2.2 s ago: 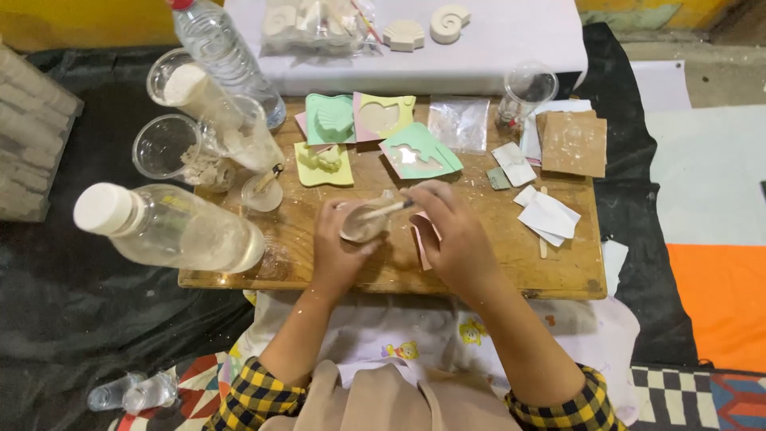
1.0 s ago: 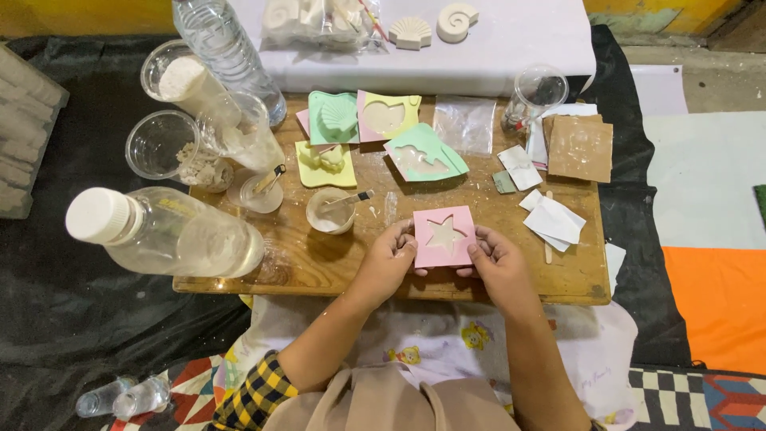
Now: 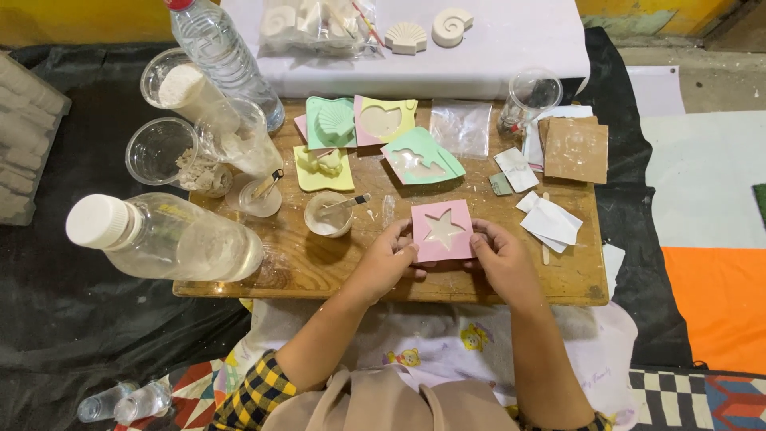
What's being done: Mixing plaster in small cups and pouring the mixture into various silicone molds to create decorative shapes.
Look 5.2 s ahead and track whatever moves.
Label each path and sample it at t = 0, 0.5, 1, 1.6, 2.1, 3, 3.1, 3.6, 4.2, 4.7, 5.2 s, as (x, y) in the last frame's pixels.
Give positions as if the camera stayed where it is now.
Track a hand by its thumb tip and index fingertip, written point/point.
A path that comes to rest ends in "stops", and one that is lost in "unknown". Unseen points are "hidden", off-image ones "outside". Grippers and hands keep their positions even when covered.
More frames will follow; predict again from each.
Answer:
green seahorse mold: (421, 158) (421, 158) (421, 158) (418, 157) (433, 155) (441, 153) stops
brown cardboard square: (576, 152) (576, 152) (576, 152) (576, 152) (576, 152) (576, 152) (576, 152) (577, 148) (625, 124) (461, 102) (463, 120)
left hand: (415, 248)/(416, 222) (413, 246)/(415, 222) (409, 237)/(403, 220) (414, 228)/(386, 176) (414, 184)/(378, 147) (412, 162)/(391, 139) (412, 161)/(392, 137) (408, 161)/(391, 141) stops
right hand: (476, 239)/(466, 223) (479, 235)/(469, 214) (478, 162)/(471, 147) (451, 136)/(444, 126) (459, 138)/(453, 129) (571, 129)/(561, 136) (595, 131)/(611, 139) (570, 157)/(625, 149) (644, 128)/(649, 140) (468, 96)/(473, 87) (468, 112)/(472, 109)

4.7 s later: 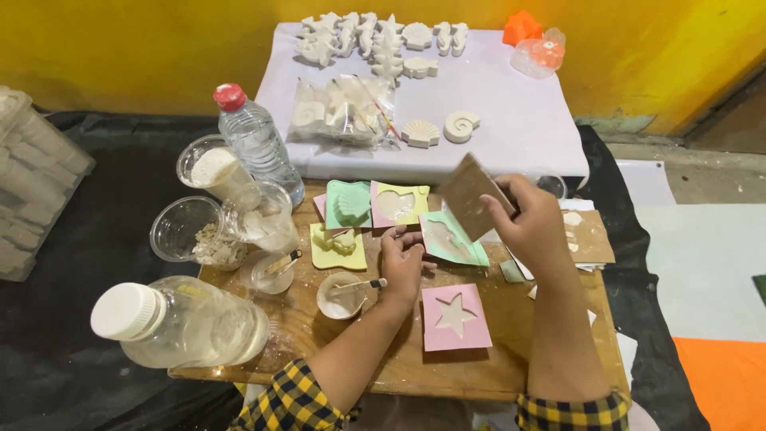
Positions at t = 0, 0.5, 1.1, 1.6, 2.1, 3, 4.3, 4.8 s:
brown cardboard square: (474, 196) (475, 212) (454, 249) (454, 229) (462, 226) (460, 221) (466, 203) (462, 201)
right hand: (484, 196)/(487, 187) (483, 209)/(487, 205) (475, 234)/(471, 229) (479, 218)/(480, 219) (496, 209)/(491, 213) (481, 216)/(489, 219) (485, 203)/(489, 210) (483, 201)/(488, 206)

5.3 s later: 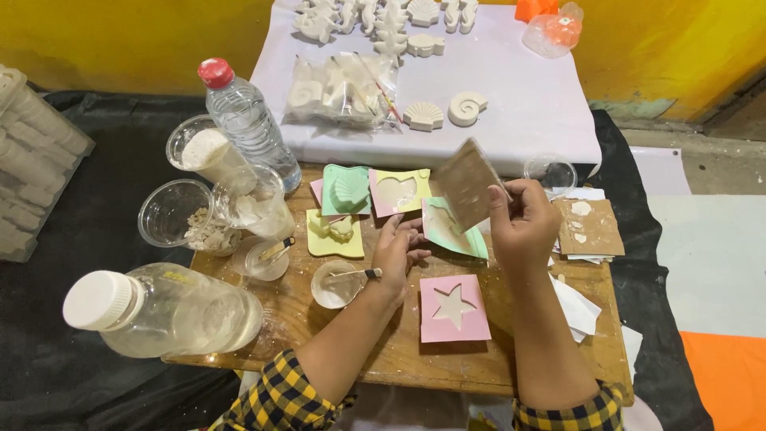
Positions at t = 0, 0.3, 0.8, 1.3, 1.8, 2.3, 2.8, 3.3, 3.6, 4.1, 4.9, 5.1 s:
yellow and pink mold: (400, 192) (400, 192) (400, 192) (400, 192) (400, 192) (400, 192) (393, 222) (379, 232) (387, 232) (394, 235) stops
brown cardboard square: (468, 186) (476, 184) (476, 178) (469, 185) (476, 184) (472, 185) (463, 192) (430, 224) (435, 215) (437, 217) (464, 219) (459, 223)
left hand: (412, 235)/(402, 216) (407, 232)/(395, 214) (407, 232)/(401, 216) (400, 234)/(375, 224) (391, 227)/(381, 214) (395, 237)/(382, 214) (406, 281)/(397, 252) (403, 285)/(380, 252) (406, 272)/(364, 242) (406, 293)/(382, 258) (428, 354)/(422, 345) (426, 354)/(423, 339)
right hand: (499, 185)/(499, 195) (493, 186)/(497, 196) (501, 185)/(505, 190) (510, 185)/(507, 194) (503, 185)/(505, 190) (496, 186)/(502, 192) (486, 192)/(491, 195) (473, 215)/(472, 215) (470, 207)/(471, 206) (476, 211)/(474, 213) (504, 202)/(500, 205) (515, 208)/(509, 215)

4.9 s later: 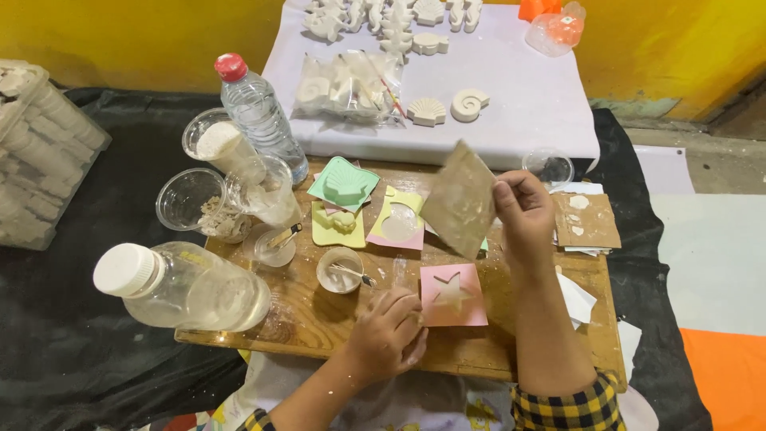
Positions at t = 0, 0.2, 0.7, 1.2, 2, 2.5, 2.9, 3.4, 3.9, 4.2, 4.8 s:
brown cardboard square: (461, 201) (455, 204) (639, 210) (583, 214) (613, 218) (556, 228) (438, 236) (462, 296) (516, 323) (521, 366) (527, 320)
left hand: (425, 330)/(419, 321) (422, 330)/(420, 316) (424, 330)/(420, 300) (426, 330)/(422, 294) (427, 331)/(418, 295) (426, 334)/(420, 299) (407, 368)/(415, 358) (413, 349)/(417, 321) (430, 328)/(429, 284) (429, 329)/(425, 282) (419, 322)/(408, 301)
right hand: (498, 185)/(495, 189) (508, 189)/(502, 197) (678, 247)/(670, 251) (615, 245)/(620, 243) (638, 234)/(638, 239) (586, 250)/(601, 246) (473, 239)/(482, 237) (498, 279)/(502, 281) (562, 321)/(568, 323) (564, 350)/(561, 344) (564, 314)/(569, 312)

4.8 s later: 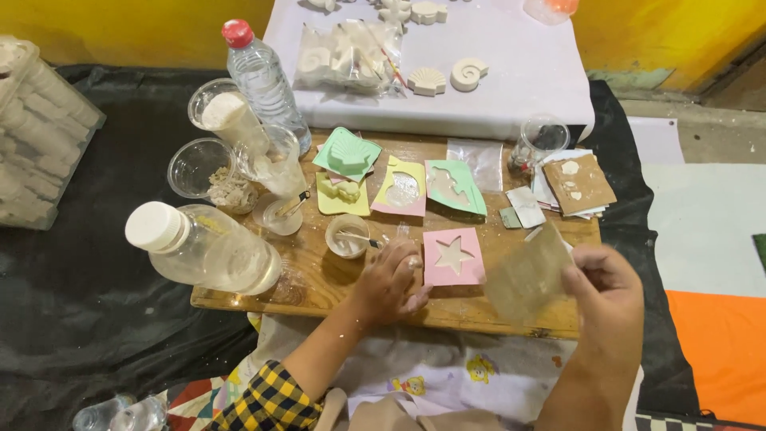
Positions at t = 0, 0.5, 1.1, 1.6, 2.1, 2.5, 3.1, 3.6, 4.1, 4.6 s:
yellow and pink mold: (401, 188) (401, 188) (401, 188) (401, 188) (401, 187) (402, 189) (402, 221) stops
brown cardboard square: (529, 275) (505, 271) (473, 174) (474, 177) (512, 185) (516, 194) (479, 195) (473, 202) (461, 196) (464, 203)
left hand: (427, 284)/(417, 264) (440, 301)/(418, 238) (437, 302)/(420, 239) (404, 261)/(419, 237) (411, 215)/(408, 224) (408, 215)/(411, 225) (415, 294)/(423, 280) (395, 273)/(358, 255) (388, 265)/(354, 242) (385, 261)/(347, 239)
right hand: (564, 268)/(568, 266) (537, 263)/(545, 256) (504, 173)/(514, 166) (505, 174)/(513, 171) (549, 191)/(551, 195) (548, 191)/(555, 190) (508, 192)/(517, 190) (501, 192)/(505, 186) (502, 196)/(508, 178) (502, 199)/(508, 190)

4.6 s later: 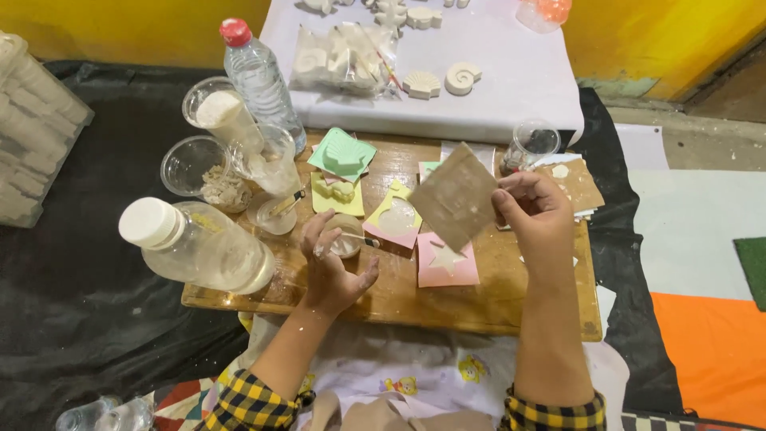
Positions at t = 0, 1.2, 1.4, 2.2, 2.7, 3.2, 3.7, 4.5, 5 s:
brown cardboard square: (456, 198) (472, 213) (495, 193) (490, 245) (473, 248) (581, 184) (562, 186) stops
right hand: (494, 193)/(500, 185) (515, 203)/(522, 201) (521, 192)/(526, 192) (539, 233)/(545, 236) (512, 226)/(517, 225) (621, 204)/(622, 205) (596, 202)/(594, 204) (482, 255)/(481, 244) (489, 277)/(475, 263)

